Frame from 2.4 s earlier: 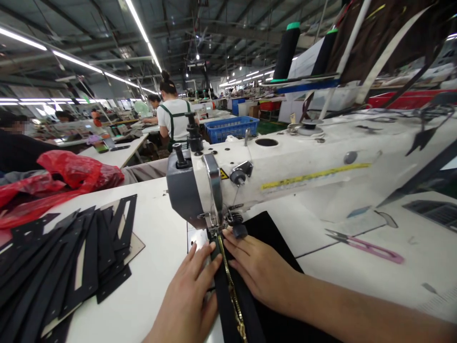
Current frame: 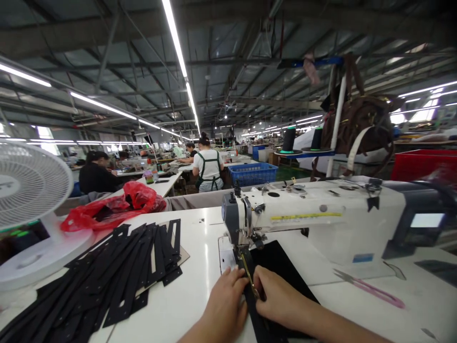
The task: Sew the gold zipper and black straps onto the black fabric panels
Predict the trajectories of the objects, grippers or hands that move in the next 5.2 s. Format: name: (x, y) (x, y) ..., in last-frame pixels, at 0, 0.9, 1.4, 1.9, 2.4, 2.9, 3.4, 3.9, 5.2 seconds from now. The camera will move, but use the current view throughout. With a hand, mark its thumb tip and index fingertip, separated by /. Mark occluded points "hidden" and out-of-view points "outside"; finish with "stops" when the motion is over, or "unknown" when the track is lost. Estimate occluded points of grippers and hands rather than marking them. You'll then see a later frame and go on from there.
black fabric panel with gold zipper and trim: (275, 281) (275, 279) (282, 287) (276, 275) (278, 273) (273, 266) (269, 262) (266, 258) (262, 249)
left hand: (240, 305)/(253, 284) (257, 310)/(263, 313) (252, 310)/(260, 297) (262, 306)/(256, 296) (254, 299)/(255, 294) (249, 283)/(251, 279) (244, 272)/(249, 268) (240, 277)/(248, 267) (240, 266)/(244, 263)
right hand: (266, 299)/(257, 292) (271, 326)/(267, 315) (273, 325)/(268, 332) (268, 302)/(261, 294) (262, 300)/(254, 276) (256, 282)/(250, 262) (255, 266)/(244, 252) (257, 286)/(249, 284) (254, 262)/(249, 263)

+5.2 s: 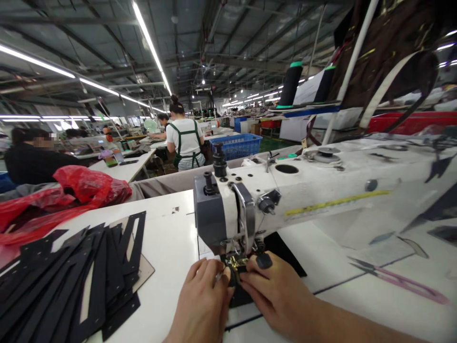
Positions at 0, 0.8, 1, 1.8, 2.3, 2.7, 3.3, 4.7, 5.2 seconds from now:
black fabric panel with gold zipper and trim: (258, 253) (263, 254) (263, 254) (264, 246) (261, 248) (261, 245) (262, 244) hidden (292, 307)
left hand: (227, 286)/(233, 278) (230, 289)/(244, 286) (227, 290)/(233, 277) (226, 281)/(234, 277) (226, 278)/(232, 280) (225, 275)/(231, 277) (226, 271)/(230, 274) unknown

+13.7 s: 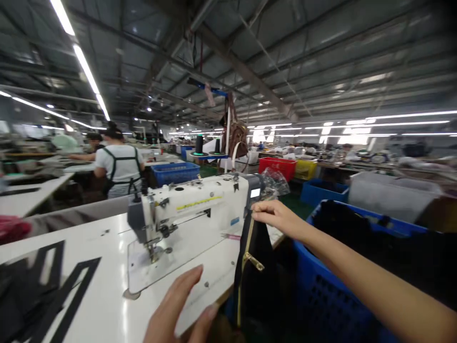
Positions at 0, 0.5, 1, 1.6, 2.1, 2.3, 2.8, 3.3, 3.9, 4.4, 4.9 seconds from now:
black fabric panel with gold zipper: (257, 276) (195, 316) (192, 304) (195, 286) (193, 289) (191, 288) (188, 285) (191, 285) (188, 282) stops
black slotted strap: (68, 303) (68, 303) (68, 303) (68, 303) (68, 303) (68, 303) (68, 303) (53, 321) outside (115, 338) (123, 331)
left hand: (209, 314)/(200, 270) (168, 323)/(170, 333) outside/(164, 286) (175, 319)/(162, 269) (173, 317)/(162, 268) (171, 316)/(163, 269) (172, 318)/(162, 267) (124, 321)/(108, 288) outside/(106, 323) unknown
right hand: (251, 214)/(262, 224) (177, 251)/(188, 257) (154, 274)/(158, 278) (190, 243)/(196, 238) (184, 262)/(180, 248) (171, 299)/(168, 270) (166, 292)/(161, 283) (170, 279)/(165, 264) (158, 320)/(161, 270) (167, 284)/(159, 269) (164, 287)/(154, 271)

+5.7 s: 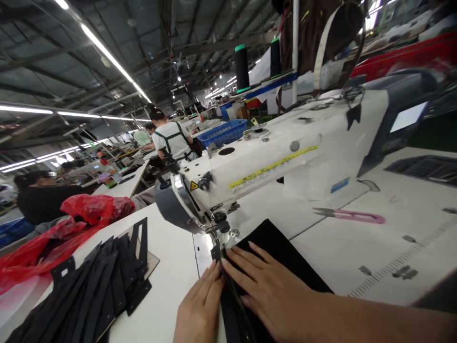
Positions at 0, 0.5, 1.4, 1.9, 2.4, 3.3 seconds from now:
black fabric panel with gold zipper: (271, 284) (269, 274) (272, 290) (264, 266) (258, 257) (260, 260)
black slotted strap: (232, 300) (229, 283) (236, 306) (229, 279) (227, 270) (229, 274)
right hand: (239, 296)/(221, 265) (239, 292)/(225, 259) (246, 298)/(218, 272) (239, 274)/(213, 253) (239, 271)/(216, 252) (239, 268)/(217, 251)

